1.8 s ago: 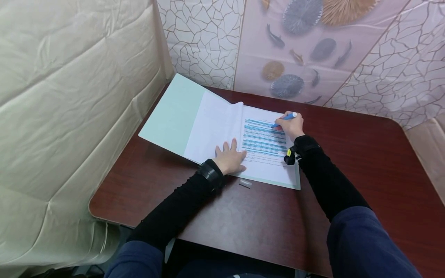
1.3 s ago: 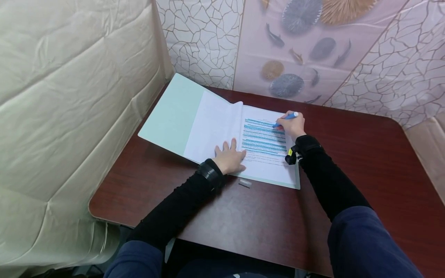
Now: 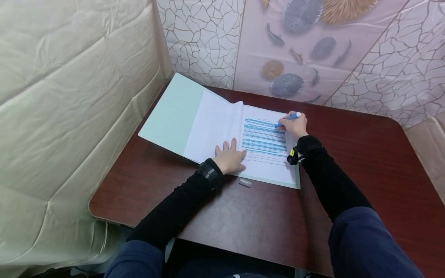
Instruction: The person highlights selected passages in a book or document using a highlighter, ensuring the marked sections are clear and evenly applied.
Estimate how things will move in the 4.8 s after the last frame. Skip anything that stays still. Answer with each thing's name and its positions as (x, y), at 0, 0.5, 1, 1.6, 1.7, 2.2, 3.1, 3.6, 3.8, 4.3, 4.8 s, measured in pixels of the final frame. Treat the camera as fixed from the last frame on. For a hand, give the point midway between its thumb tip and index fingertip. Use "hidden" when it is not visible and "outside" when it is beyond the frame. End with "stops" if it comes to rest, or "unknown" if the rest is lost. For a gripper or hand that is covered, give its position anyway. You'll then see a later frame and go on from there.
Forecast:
blue highlighter pen: (288, 120) (288, 120) (289, 120) (290, 120) (291, 120) (292, 120) (294, 121) stops

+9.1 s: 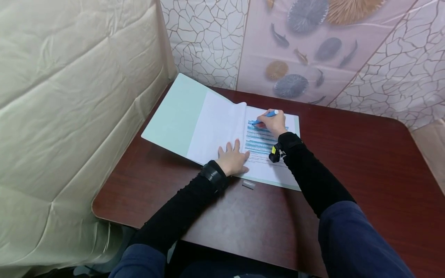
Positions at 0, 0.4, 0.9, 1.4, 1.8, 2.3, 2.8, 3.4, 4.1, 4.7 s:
right hand: (263, 117) (265, 118) (266, 118) (268, 118) (269, 118) stops

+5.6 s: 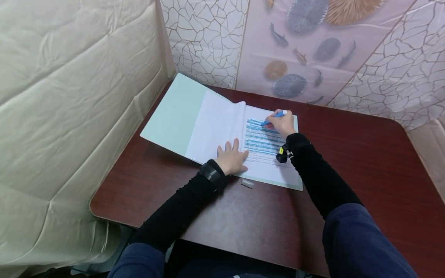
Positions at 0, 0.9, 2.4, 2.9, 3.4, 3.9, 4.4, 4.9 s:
blue highlighter pen: (274, 118) (276, 118) (279, 119) (280, 118) (281, 119) stops
right hand: (271, 119) (273, 119) (276, 119) (277, 119) (278, 119) stops

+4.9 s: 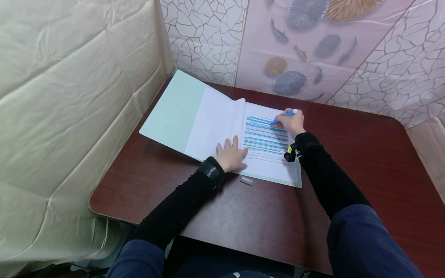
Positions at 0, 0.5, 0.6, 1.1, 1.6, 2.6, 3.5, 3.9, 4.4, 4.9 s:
blue highlighter pen: (284, 117) (285, 117) (286, 117) (286, 117) (287, 117) (288, 118) (302, 116) (312, 117) (321, 118) (327, 118)
highlighted paper page: (267, 141) (267, 141) (267, 141) (267, 141) (267, 141) (267, 141) (267, 141) (270, 141) (270, 137) (271, 126)
right hand: (281, 118) (283, 118) (283, 118) (283, 118) (283, 118) (286, 118) (299, 114) (308, 115) (317, 114) (326, 114)

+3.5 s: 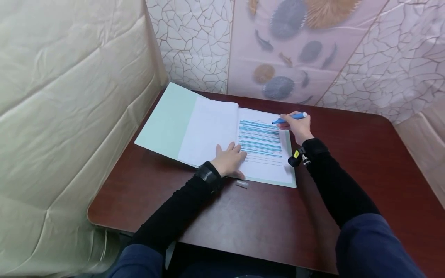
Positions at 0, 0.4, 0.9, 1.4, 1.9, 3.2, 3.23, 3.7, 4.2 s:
blue highlighter pen: (290, 118) (300, 118) (307, 119) (314, 119) (310, 121) (284, 118) (282, 119) (265, 122) (256, 126)
highlighted paper page: (261, 143) (262, 144) (262, 140) (262, 129) (244, 122) (212, 134) stops
left hand: (249, 167) (251, 167) (248, 168) (252, 154) (233, 154) (244, 155) (244, 155) unknown
right hand: (287, 117) (297, 117) (303, 116) (312, 115) (308, 117) (280, 116) (279, 116) (262, 120) (255, 124)

